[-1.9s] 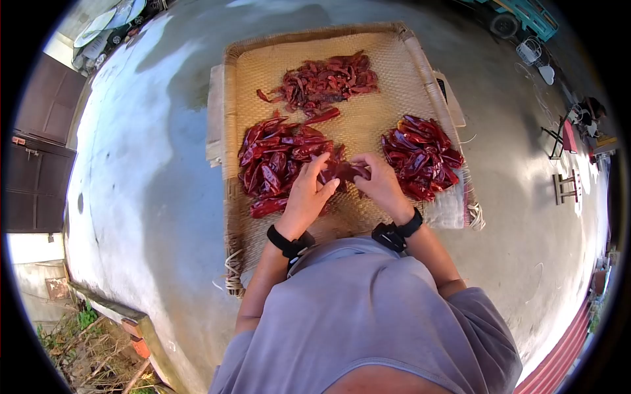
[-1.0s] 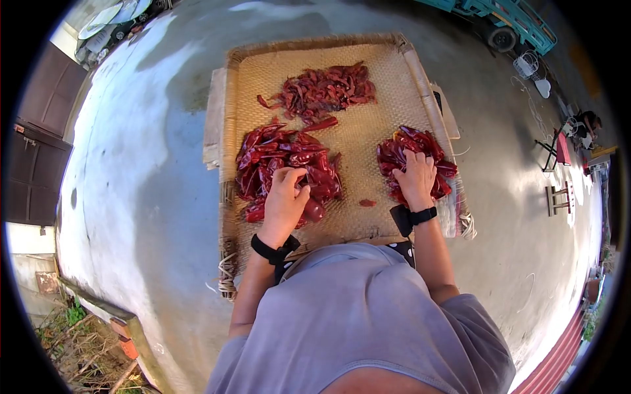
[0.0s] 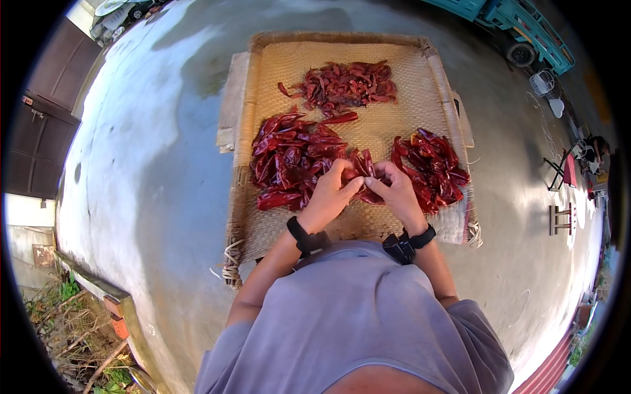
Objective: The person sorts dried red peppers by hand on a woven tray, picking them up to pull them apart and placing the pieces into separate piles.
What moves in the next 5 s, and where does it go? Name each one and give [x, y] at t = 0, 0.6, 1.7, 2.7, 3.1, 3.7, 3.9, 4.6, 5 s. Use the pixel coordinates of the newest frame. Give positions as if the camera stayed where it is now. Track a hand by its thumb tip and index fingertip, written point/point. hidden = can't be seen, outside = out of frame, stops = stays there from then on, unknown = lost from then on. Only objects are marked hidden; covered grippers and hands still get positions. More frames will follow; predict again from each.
handful of dried red peppers: [365, 177] [349, 186] [331, 193] [333, 175] hidden hidden hidden hidden hidden
dark red dried pepper: hidden hidden hidden [387, 150] [339, 180] hidden hidden hidden hidden
pointed dried red pepper: hidden hidden hidden hidden [389, 158] [388, 155] [359, 152] hidden hidden
bunch of dried red peppers: hidden hidden hidden hidden hidden hidden [430, 143] [424, 141] [413, 141]
left hand: [360, 180]/[354, 169] [343, 179]/[334, 166] [278, 184]/[279, 175] [299, 183]/[296, 174] [330, 174]/[328, 163] [310, 178]/[309, 158] [316, 187]/[311, 158] stops
right hand: [366, 179]/[368, 172] [352, 188]/[350, 182] [337, 181]/[334, 177] [388, 160]/[392, 145] [344, 189]/[343, 166] [391, 165]/[392, 154] [370, 161]/[369, 149] [429, 156]/[430, 143] [413, 149]/[416, 130]

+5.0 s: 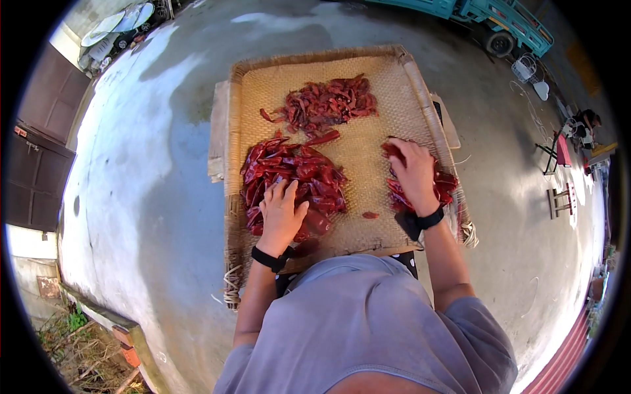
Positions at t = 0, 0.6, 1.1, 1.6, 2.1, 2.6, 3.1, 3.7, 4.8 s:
bunch of dried red peppers: [393, 153] [330, 184] [325, 188] hidden hidden hidden hidden hidden hidden
bunch of long dark red peppers: hidden [424, 154] [410, 144] [412, 133] [337, 204] [334, 193] [329, 186] hidden hidden
orange-tipped dried pepper: hidden [397, 148] [397, 148] [397, 148] [397, 148] [397, 148] [395, 143] [348, 166] hidden
bunch of glossy red peppers: hidden hidden hidden hidden hidden hidden hidden [396, 162] [353, 177]
left hand: [304, 205]/[294, 181] [292, 198]/[291, 174] [298, 205]/[294, 186] [297, 200]/[292, 182] [316, 202]/[313, 195] [293, 196]/[284, 174] [298, 201]/[284, 181] [296, 203]/[283, 182] [302, 195]/[290, 176]
right hand: [395, 160]/[396, 141] [334, 192]/[335, 181] [418, 152]/[419, 139] [415, 146]/[420, 134] [336, 206]/[335, 196] [335, 187]/[332, 176] [399, 144]/[399, 134] [392, 157]/[393, 130] [364, 172]/[356, 165]

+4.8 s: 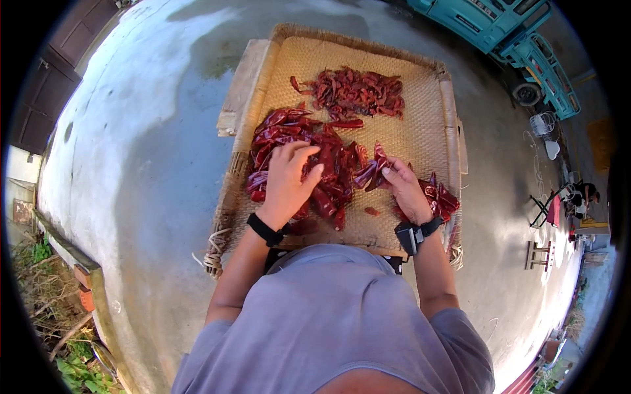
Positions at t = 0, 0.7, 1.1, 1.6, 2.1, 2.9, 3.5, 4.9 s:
bunch of glossy red peppers: [373, 169] [362, 160] [358, 156] [358, 156] [358, 156] hidden hidden hidden
dark red dried pepper: hidden hidden hidden [382, 164] [371, 167] [362, 178] hidden hidden
small bunch of dried red peppers: hidden hidden hidden hidden hidden hidden [440, 192] [404, 158]
left hand: [320, 171]/[314, 148] [307, 169]/[303, 153] [316, 172]/[320, 158] [315, 179]/[319, 166] [314, 187]/[316, 165] stops
right hand: [384, 168]/[377, 159] [371, 155]/[373, 162] [370, 170]/[376, 162] [378, 175]/[384, 163] [374, 175]/[378, 166] [402, 176]/[401, 166] [452, 201]/[450, 190] [400, 164]/[407, 153]

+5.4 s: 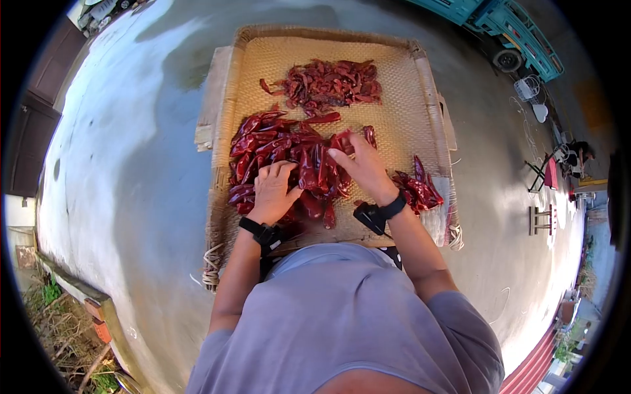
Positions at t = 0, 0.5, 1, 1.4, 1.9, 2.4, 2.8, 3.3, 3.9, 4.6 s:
handful of dried red peppers: hidden [409, 188] [394, 168] [345, 177] [323, 171] hidden hidden hidden hidden hidden
tapered dried red pepper: [419, 168] [419, 168] [419, 168] [419, 168] [419, 168] [416, 168] [405, 159] hidden hidden hidden
large dried red pepper: hidden hidden hidden hidden hidden hidden hidden [397, 194] [391, 195] [357, 184]
left hand: [298, 191]/[293, 165] [298, 192]/[293, 166] [326, 179]/[328, 161] [328, 171]/[321, 154] [291, 170]/[286, 153] [291, 167]/[282, 157] [305, 172]/[302, 157] [316, 198]/[316, 164] [316, 199]/[316, 165] [342, 194]/[342, 181]
right hand: [331, 154]/[344, 141] [419, 196]/[426, 178] [391, 173]/[392, 166] [356, 182]/[346, 179] [358, 177]/[367, 164] [412, 178]/[421, 163] [405, 174]/[411, 159] [411, 177]/[416, 168] [396, 199]/[397, 192] [354, 196]/[348, 188]

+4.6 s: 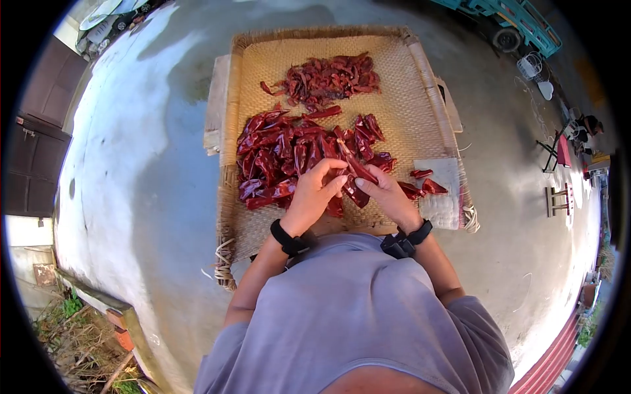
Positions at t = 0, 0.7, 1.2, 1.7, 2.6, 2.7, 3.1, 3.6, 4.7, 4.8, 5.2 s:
large dried red pepper: [360, 169] [342, 171] [333, 159] [333, 159] hidden hidden hidden hidden hidden hidden hidden
bunch of long dried red peppers: [422, 184] [431, 181] [412, 179] [404, 170] [367, 176] [353, 178] [345, 176] [339, 173] [337, 184] [348, 195] [348, 195]
left hand: [344, 179]/[344, 167] [325, 174]/[323, 168] [336, 195]/[338, 186] [333, 197]/[335, 188] [351, 182]/[339, 151] [346, 177]/[346, 165] [321, 175]/[325, 172] [322, 174]/[324, 177] [328, 185]/[329, 181] [326, 183]/[328, 179] [322, 181]/[326, 178]
right hand: [357, 180]/[351, 174] [395, 182]/[396, 162] [409, 200]/[416, 167] [410, 189]/[406, 166] [365, 187]/[368, 178] [350, 193]/[351, 178] [365, 174]/[359, 173] [355, 188]/[353, 179] [350, 184]/[346, 174] [372, 171]/[370, 163] [394, 169]/[392, 150]

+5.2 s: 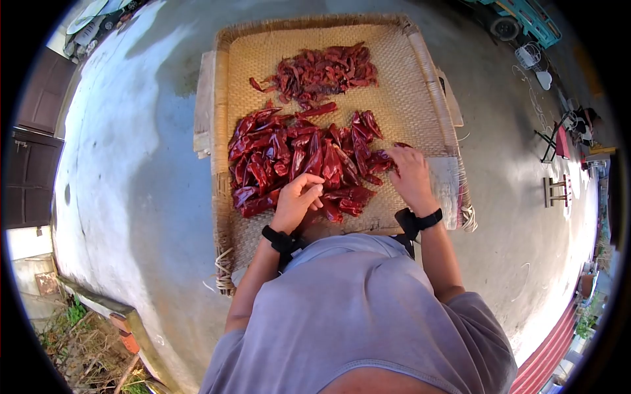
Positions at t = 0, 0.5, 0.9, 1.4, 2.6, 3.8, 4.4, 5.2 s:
small bunch of dried red peppers: [366, 125] [366, 125] [366, 125] [367, 125] [412, 133] [416, 138] stops
bunch of small dark red peppers: [389, 158] [404, 154] [412, 153] [421, 141] hidden hidden hidden hidden
left hand: [319, 186]/[322, 182] [318, 186]/[321, 182] [318, 187]/[322, 183] [319, 188]/[321, 185] [317, 187]/[321, 184] [320, 188]/[322, 182] [335, 178]/[338, 163] [323, 169]/[320, 155]
right hand: [394, 170]/[391, 151] [415, 163]/[410, 154] [426, 139]/[428, 127] [370, 138]/[373, 114] [388, 144]/[384, 126] [364, 158]/[359, 148] [432, 168]/[434, 141] [375, 189]/[363, 163]

